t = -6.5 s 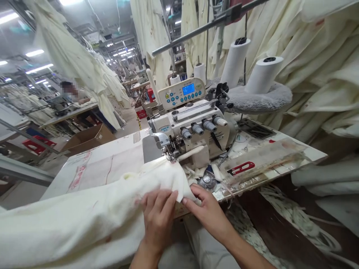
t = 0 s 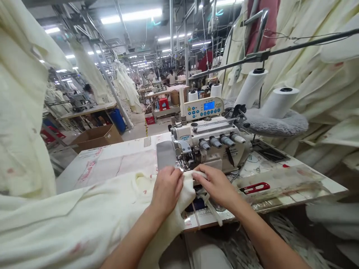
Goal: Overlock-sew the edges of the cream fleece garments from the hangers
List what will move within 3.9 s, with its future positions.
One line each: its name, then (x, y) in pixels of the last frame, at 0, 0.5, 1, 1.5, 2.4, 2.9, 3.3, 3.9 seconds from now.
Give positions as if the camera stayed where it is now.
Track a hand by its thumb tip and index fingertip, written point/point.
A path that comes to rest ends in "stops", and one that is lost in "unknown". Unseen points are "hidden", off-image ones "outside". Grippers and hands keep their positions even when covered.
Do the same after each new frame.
cream fleece garment: (84, 220) (98, 219) (98, 213) (103, 211) (106, 215) (103, 216) (102, 216) (102, 212)
left hand: (183, 177)/(184, 180) (180, 170)/(181, 173) (179, 169)/(180, 172) (180, 169)/(180, 173) (195, 222)/(199, 203) (194, 221)/(203, 215) (198, 221)/(203, 219) (172, 160)/(171, 159)
right hand: (195, 174)/(195, 178) (196, 165)/(196, 172) (197, 185)/(196, 197) (199, 184)/(194, 174) (199, 214)/(198, 215) (205, 215)/(204, 224) (214, 214)/(204, 206) (205, 190)/(198, 188)

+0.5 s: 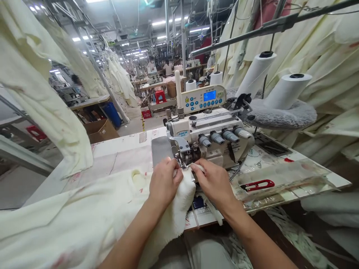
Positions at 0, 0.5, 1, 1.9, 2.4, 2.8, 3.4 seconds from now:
cream fleece garment: (90, 220) (89, 214) (95, 212) (98, 216) (95, 217) (94, 218) (94, 213)
left hand: (176, 168)/(177, 173) (175, 168)/(176, 172) (176, 168)/(176, 173) (193, 227)/(197, 207) (191, 228)/(202, 223) (195, 229)/(202, 228) (168, 157)/(166, 157)
right hand: (193, 164)/(193, 170) (194, 186)/(194, 198) (197, 185)/(192, 173) (197, 217)/(196, 219) (204, 221)/(202, 230) (213, 219)/(203, 212) (204, 192)/(196, 190)

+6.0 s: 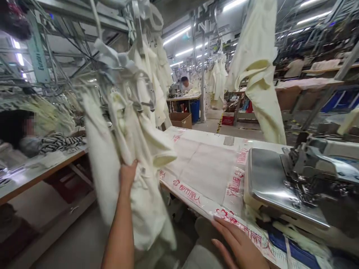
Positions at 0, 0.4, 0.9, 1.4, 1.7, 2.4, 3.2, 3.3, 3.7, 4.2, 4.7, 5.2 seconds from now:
cream fleece garment: hidden (146, 174) (185, 200) (202, 191) (194, 171) (219, 181) (213, 181) (212, 181) (221, 179) (222, 188) (221, 188) (216, 181)

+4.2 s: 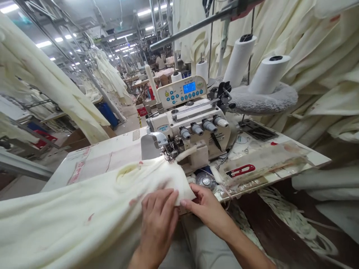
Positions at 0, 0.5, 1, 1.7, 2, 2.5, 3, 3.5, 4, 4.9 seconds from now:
cream fleece garment: (93, 220) (82, 228) (85, 217) (98, 205) (62, 221) (40, 247) outside outside outside outside
left hand: (171, 203)/(177, 192) (175, 211)/(182, 203) (161, 164)/(159, 159) (153, 139)/(153, 135) (142, 138)/(140, 141) (170, 192)/(172, 191) (143, 199)/(147, 194) (56, 225)/(76, 215) (81, 231)/(93, 232) (88, 266)/(110, 239)
right hand: (181, 201)/(179, 197) (186, 213)/(182, 222) (197, 193)/(186, 195) (182, 168)/(177, 166) (178, 189)/(171, 183) (180, 174)/(183, 185) (159, 221)/(159, 206) (114, 242)/(116, 217) (113, 243)/(106, 237) (105, 259)/(108, 262)

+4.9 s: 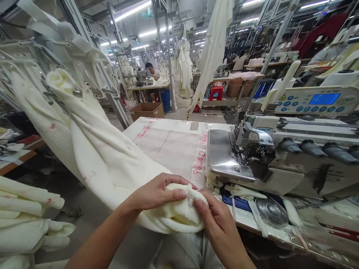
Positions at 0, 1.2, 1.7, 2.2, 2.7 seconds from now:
cream fleece garment: (112, 164) (117, 164) (109, 163) (72, 202) outside
left hand: (188, 194)/(194, 189) (186, 199)/(184, 195) (181, 198)/(178, 199) outside/(116, 231) outside/(70, 268)
right hand: (195, 199)/(188, 203) (194, 213)/(190, 213) (188, 212)/(185, 194) unknown

